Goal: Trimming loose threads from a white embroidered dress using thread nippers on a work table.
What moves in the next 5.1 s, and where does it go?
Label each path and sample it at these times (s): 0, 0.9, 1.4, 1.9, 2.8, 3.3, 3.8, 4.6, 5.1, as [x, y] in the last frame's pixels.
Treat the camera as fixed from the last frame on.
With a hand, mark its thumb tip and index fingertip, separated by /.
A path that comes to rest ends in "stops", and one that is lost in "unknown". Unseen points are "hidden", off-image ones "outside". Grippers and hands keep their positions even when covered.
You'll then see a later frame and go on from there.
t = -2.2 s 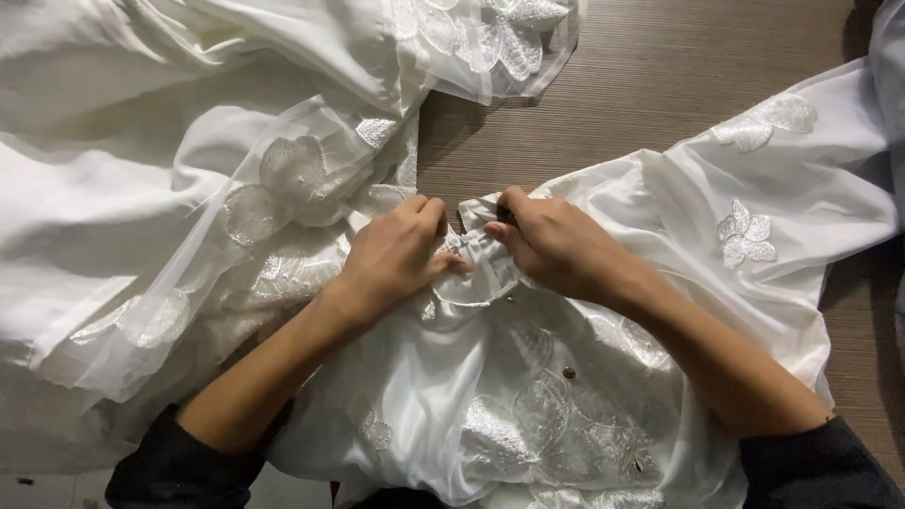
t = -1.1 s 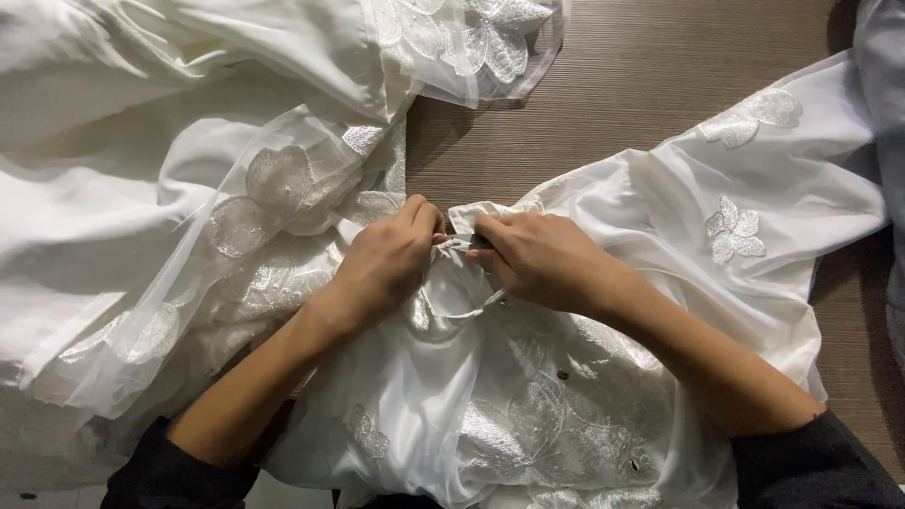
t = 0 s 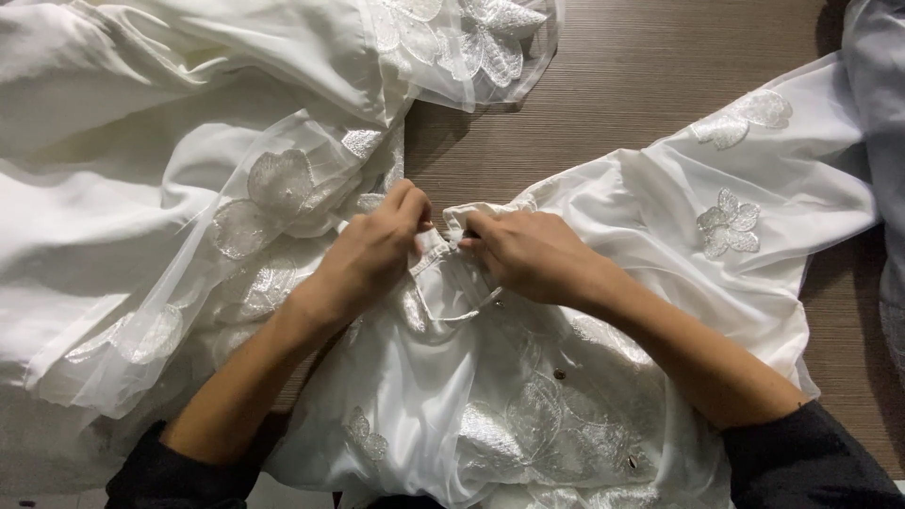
metal thread nippers: [468, 235] [480, 223] [476, 241] [509, 210] [511, 230] [497, 234] [505, 225] [500, 246] [513, 235]
left hand: [431, 230]/[424, 224] [438, 255]/[433, 240] [434, 233]/[426, 230] [472, 250]/[479, 225] [474, 223]/[472, 213] [470, 210]/[476, 211] [464, 206]/[471, 209] stops
right hand: [468, 243]/[476, 243] [474, 217]/[483, 227] [474, 253]/[477, 240] [482, 235]/[497, 218] [500, 257]/[492, 229] [494, 246]/[499, 228] [500, 238]/[498, 224] [482, 249]/[467, 219] [495, 218]/[479, 217]

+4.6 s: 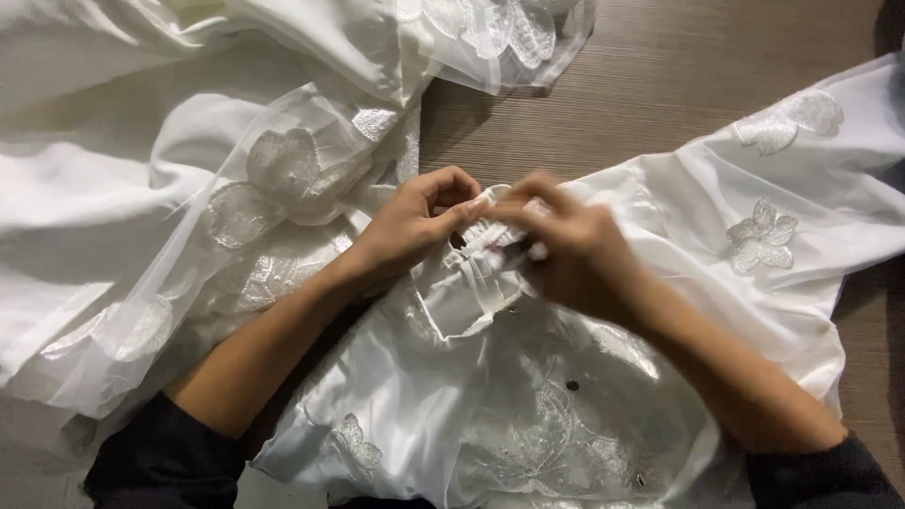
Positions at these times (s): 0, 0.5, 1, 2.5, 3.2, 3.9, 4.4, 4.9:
metal thread nippers: [520, 249] [535, 238] [498, 282] [475, 252] [464, 261] [452, 274] stops
right hand: [499, 250]/[486, 218] [516, 217]/[499, 217] [471, 254]/[460, 265] [475, 255]/[484, 252] [466, 266]/[484, 254] [450, 272]/[475, 259] [457, 269]/[478, 252] [459, 274]/[472, 253]

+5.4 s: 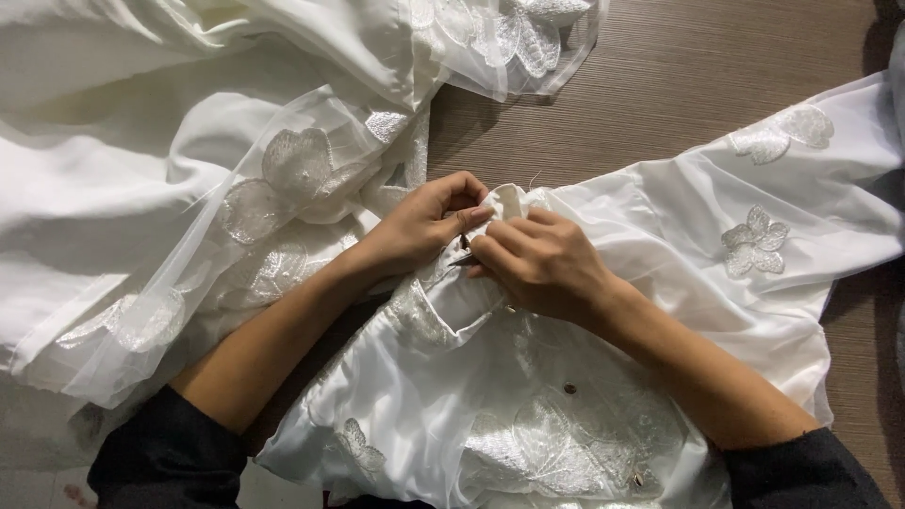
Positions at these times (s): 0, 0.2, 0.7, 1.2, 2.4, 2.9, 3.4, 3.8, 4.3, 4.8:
white embroidered dress with buttons: [549, 365] [548, 365] [548, 365] [550, 365] [556, 369] [562, 400] [558, 389] stops
metal thread nippers: [465, 262] [481, 255] [472, 261] [487, 246] [582, 213] [536, 261] [503, 296] [545, 291] [560, 288] [544, 302]
left hand: [488, 212]/[490, 209] [489, 211]/[491, 208] [494, 216]/[502, 207] [495, 219]/[503, 209] [480, 250]/[478, 210] [471, 379]/[480, 322] [473, 322]/[482, 287] [499, 305]/[511, 290] [499, 291]/[497, 292] [490, 328]/[493, 278]
right hand: [465, 267]/[481, 253] [477, 270]/[497, 246] [469, 268]/[490, 250] [486, 256]/[495, 244] [550, 198]/[553, 213] [574, 340]/[559, 337] [524, 311]/[516, 292] [536, 306]/[533, 283] [534, 289]/[533, 290] [535, 316]/[548, 299]

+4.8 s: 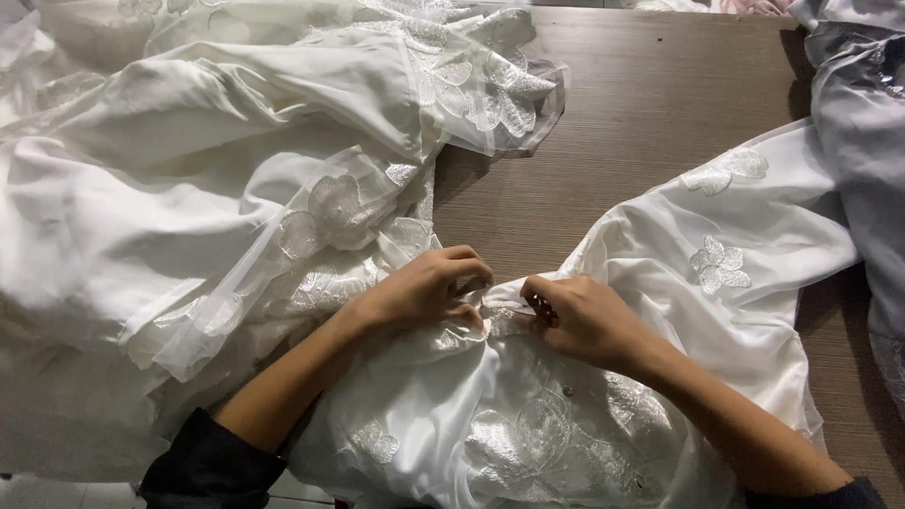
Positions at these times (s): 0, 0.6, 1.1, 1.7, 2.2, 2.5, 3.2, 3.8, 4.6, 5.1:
metal thread nippers: [532, 310] [513, 307] [513, 307] [519, 304] [510, 295] [518, 296] [515, 310] [514, 326] [513, 348] [513, 349]
left hand: [486, 331]/[486, 288] [472, 333]/[485, 291] [475, 295]/[473, 291] [471, 309]/[468, 308] [472, 287]/[468, 279] [478, 302]/[470, 294] [472, 312]/[478, 307] [472, 319]/[479, 307] [492, 300]/[493, 300] [497, 329]/[495, 297]
right hand: [525, 323]/[535, 307] [519, 323]/[526, 310] [521, 322]/[527, 309] [520, 318]/[529, 304] [508, 306]/[522, 295] [519, 309]/[532, 308] [517, 322]/[516, 316] [510, 327]/[510, 326] [520, 360]/[522, 341] [518, 362]/[522, 344]

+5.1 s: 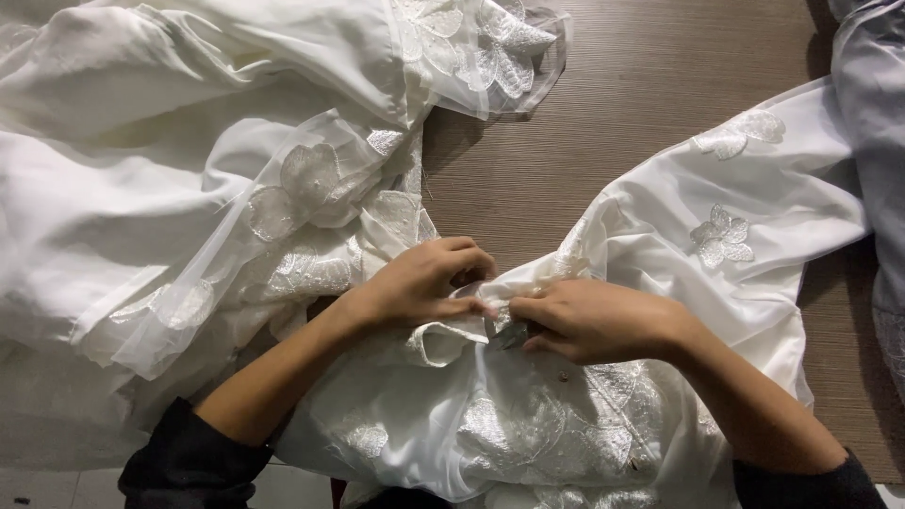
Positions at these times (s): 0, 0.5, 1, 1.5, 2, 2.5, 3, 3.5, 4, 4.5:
metal thread nippers: [511, 334] [520, 296] [521, 296] [549, 236] [536, 250] [520, 287] [531, 293] [571, 285] [583, 298] [578, 300]
left hand: [494, 312]/[491, 277] [491, 304]/[486, 287] [482, 257]/[471, 283] [427, 299]/[450, 273] [441, 295]/[435, 289] [409, 177]/[367, 109] [485, 293]/[481, 288] [446, 223]/[454, 214] [505, 372]/[477, 351] [498, 371]/[494, 333]
right hand: [516, 347]/[519, 327] [527, 315]/[535, 293] [528, 316]/[535, 293] [545, 255]/[548, 230] [535, 266]/[537, 245] [508, 280]/[501, 255] [537, 293]/[523, 275] [564, 298]/[564, 270] [588, 321]/[602, 318] [570, 327]/[595, 305]

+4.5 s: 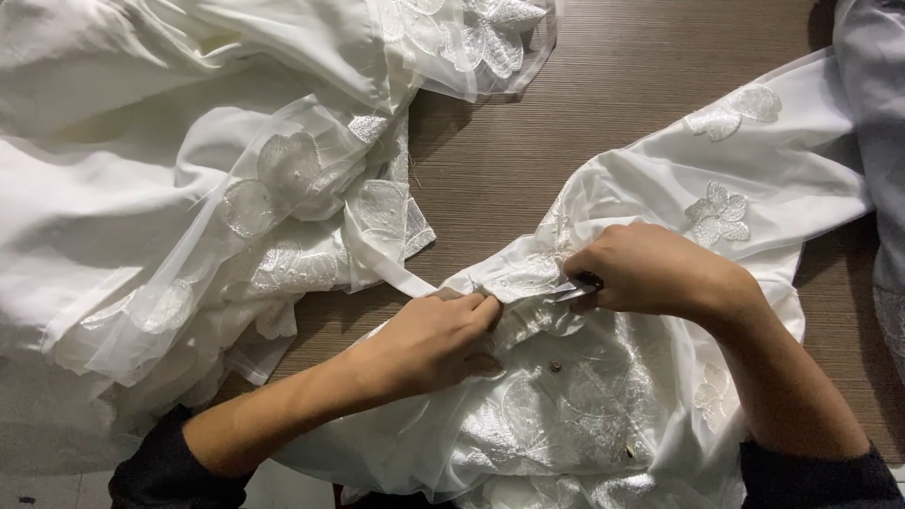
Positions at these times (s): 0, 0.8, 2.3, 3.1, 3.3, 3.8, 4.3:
white embroidered dress with buttons: [544, 365] [544, 364] [544, 363] [548, 362] [565, 363] [549, 343] [571, 366]
metal thread nippers: [574, 288] [564, 288] [554, 288] [554, 274] [589, 279] [792, 141] [582, 272]
left hand: [493, 364]/[488, 324] [519, 319]/[529, 284] [506, 272]/[501, 275] [464, 323]/[472, 312] outside/[141, 497] [320, 404]/[323, 398] [566, 184]/[569, 159]
right hand: [566, 317]/[591, 293] [556, 316]/[573, 286] [563, 307]/[569, 313] [554, 287]/[559, 290] [558, 311]/[545, 237] [763, 144]/[791, 132] [590, 264]/[561, 252]

